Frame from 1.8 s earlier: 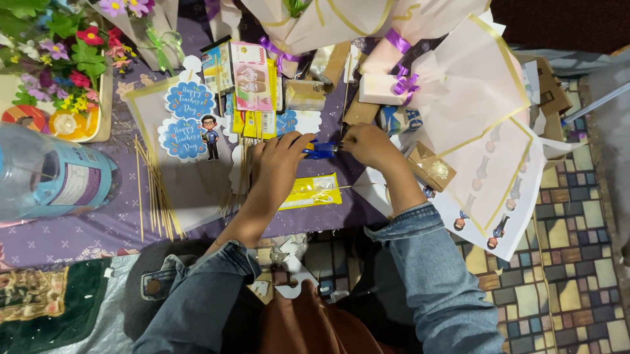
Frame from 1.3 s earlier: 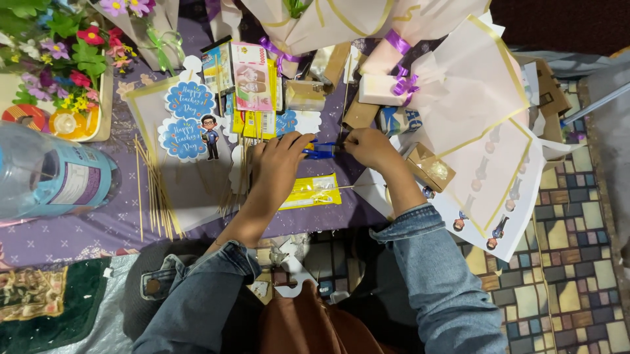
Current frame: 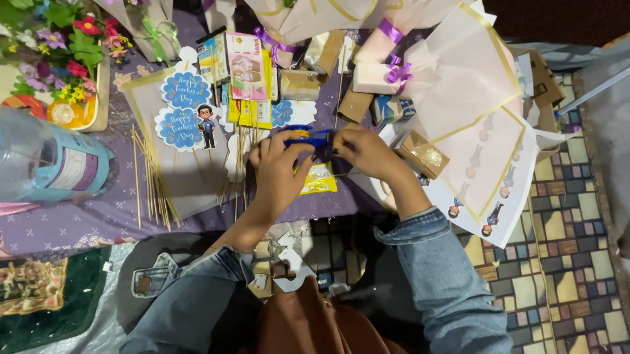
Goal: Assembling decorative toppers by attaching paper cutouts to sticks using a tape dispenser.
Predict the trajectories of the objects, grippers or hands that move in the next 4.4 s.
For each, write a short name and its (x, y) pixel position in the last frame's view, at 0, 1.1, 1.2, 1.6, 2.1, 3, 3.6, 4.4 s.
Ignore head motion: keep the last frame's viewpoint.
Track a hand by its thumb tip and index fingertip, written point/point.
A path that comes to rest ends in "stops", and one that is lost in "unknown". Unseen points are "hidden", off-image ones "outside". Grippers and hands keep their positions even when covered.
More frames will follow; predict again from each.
blue tape dispenser: (307, 139) (294, 134) stops
yellow snack packet: (313, 180) (313, 180) (313, 180) (313, 180) (289, 184) stops
left hand: (310, 161)/(309, 151) (300, 171)/(298, 167) (296, 169)/(295, 167) (272, 168)/(276, 159) (266, 179)/(275, 166) (292, 227)/(291, 187) (296, 225)/(291, 188) (300, 229)/(293, 188)
right hand: (335, 150)/(336, 149) (318, 160)/(316, 157) (320, 157)/(318, 155) (315, 171)/(314, 168) (299, 176)/(297, 177) (294, 172)/(294, 168) (293, 176)/(292, 162) (293, 175)/(297, 156)

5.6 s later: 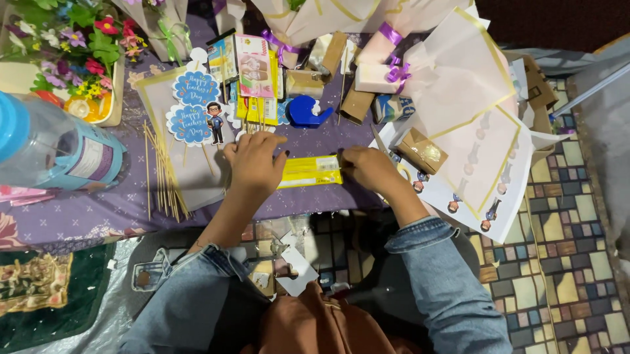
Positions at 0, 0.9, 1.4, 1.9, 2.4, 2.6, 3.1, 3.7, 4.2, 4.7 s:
blue tape dispenser: (306, 112) (306, 112) (306, 112) (306, 112) (306, 112) (306, 112) (302, 96) (311, 113) stops
yellow snack packet: (307, 171) (309, 157) (311, 158) (312, 161) (315, 172) stops
left hand: (284, 155)/(282, 143) (288, 152)/(284, 131) (285, 149)/(292, 143) (287, 154)/(293, 147) (292, 147)/(294, 132) (295, 142)/(296, 122) (292, 139)/(291, 110) (307, 137)/(307, 116) (309, 132)/(307, 123) (310, 129)/(307, 123)
right hand: (353, 168)/(344, 163) (349, 162)/(356, 161) (350, 161)/(358, 160) (352, 163)/(357, 162) (349, 162)/(347, 156) (340, 133)/(343, 118) (320, 127)/(330, 113) (335, 128)/(330, 119) (320, 130)/(319, 130) (321, 130)/(322, 132)

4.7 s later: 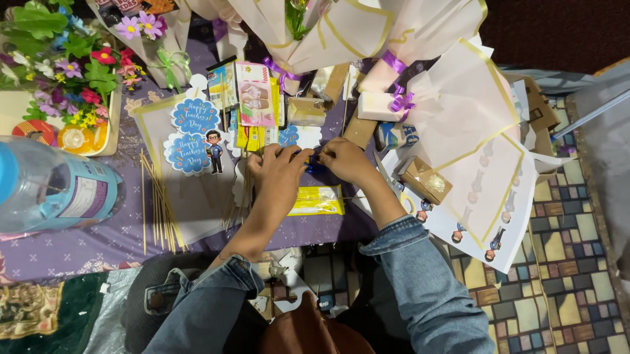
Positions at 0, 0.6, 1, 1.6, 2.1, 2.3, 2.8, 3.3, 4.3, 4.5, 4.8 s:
left hand: (311, 162)/(308, 155) (309, 163)/(308, 155) (311, 162)/(308, 156) (308, 163)/(310, 153) (308, 162)/(308, 155) (308, 164)/(310, 152) (311, 175)/(315, 159) (326, 202)/(327, 198) (309, 195)/(316, 188) (307, 200)/(314, 193) (313, 200)/(319, 193)
right hand: (322, 157)/(323, 159) (333, 160)/(338, 163) (335, 162)/(337, 164) (336, 164)/(335, 164) (334, 166)/(333, 166) (334, 169)/(333, 168) (343, 173)/(341, 173) (339, 193)/(343, 194) (361, 170)/(359, 169) (352, 179)/(351, 179) (333, 185)/(330, 182)

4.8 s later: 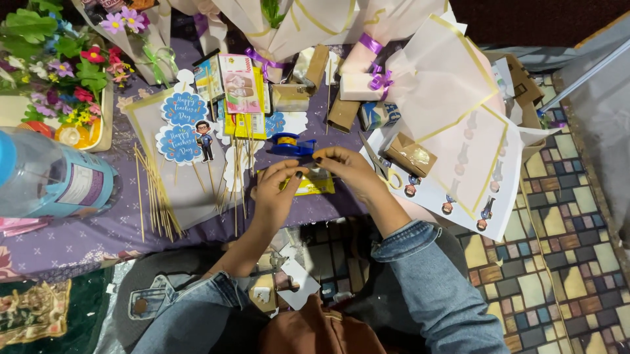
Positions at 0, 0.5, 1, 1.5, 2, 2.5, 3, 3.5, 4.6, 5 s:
yellow snack packet: (309, 182) (303, 182) (297, 182) stops
left hand: (300, 176)/(306, 170) (295, 191)/(301, 177) (303, 209)/(299, 182) (306, 208)/(299, 183) (304, 210)/(299, 183) (306, 212)/(300, 184) (307, 213)/(305, 188) stops
right hand: (318, 160)/(315, 159) (345, 144)/(347, 144) (320, 173)/(320, 174) (312, 175)/(313, 177) (311, 173)/(312, 173) (311, 173)/(311, 171) (310, 173)/(309, 169) (309, 176)/(309, 169) (312, 177)/(313, 167) (310, 177)/(310, 164)

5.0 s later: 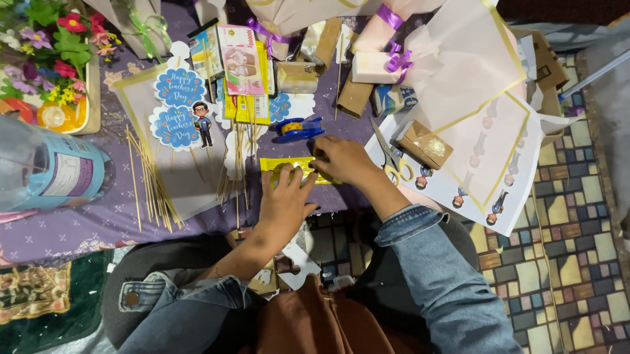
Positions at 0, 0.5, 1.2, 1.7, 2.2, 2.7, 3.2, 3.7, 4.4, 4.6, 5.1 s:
yellow snack packet: (299, 168) (299, 169) (299, 169) (304, 169) (306, 168) (288, 78) (243, 53) (228, 47) (228, 54) stops
wooden skewer: hidden hidden hidden (338, 169) (349, 171) (309, 135) (239, 114) (228, 153) (221, 120) stops
cartoon teacher cutout topper: (202, 124) (202, 124) (202, 124) (202, 124) (202, 124) (202, 124) (202, 124) (202, 124) (199, 107) (198, 102) (196, 90)
left hand: (314, 205)/(312, 178) (313, 207)/(309, 183) (309, 206)/(304, 186) (307, 188)/(303, 180) (243, 123)/(243, 111) (262, 125)/(267, 122) (193, 96)/(204, 96) (80, 85)/(67, 70) (45, 81)/(29, 72) stops
right hand: (316, 165)/(317, 151) (317, 164)/(318, 151) (318, 174)/(318, 154) (346, 176)/(339, 160) (353, 172)/(354, 166) (316, 121)/(316, 118) (252, 96)/(257, 96) (224, 92)/(220, 95) (193, 130)/(179, 99) (203, 121)/(181, 82) (171, 135)/(158, 104)

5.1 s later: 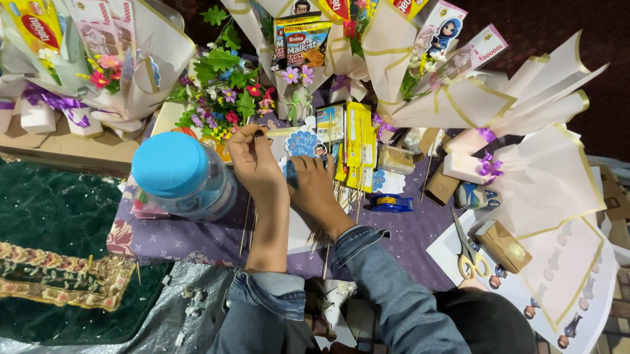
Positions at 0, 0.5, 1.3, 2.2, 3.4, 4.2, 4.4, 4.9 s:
blue cloud Teacher's Day topper: (292, 171) (294, 169) (317, 159) hidden (318, 147) (312, 149) (308, 147) (304, 149)
left hand: (260, 136)/(254, 129) (261, 135)/(257, 130) (262, 135)/(256, 130) (263, 136)/(257, 130) (273, 144)/(273, 130) (277, 143)/(280, 130) stops
right hand: (290, 184)/(292, 159) (286, 184)/(295, 155) (330, 156)/(329, 163) (314, 155)/(319, 164) (314, 183)/(314, 175) (307, 185)/(318, 176) (303, 187)/(311, 177) (310, 178)/(314, 169)

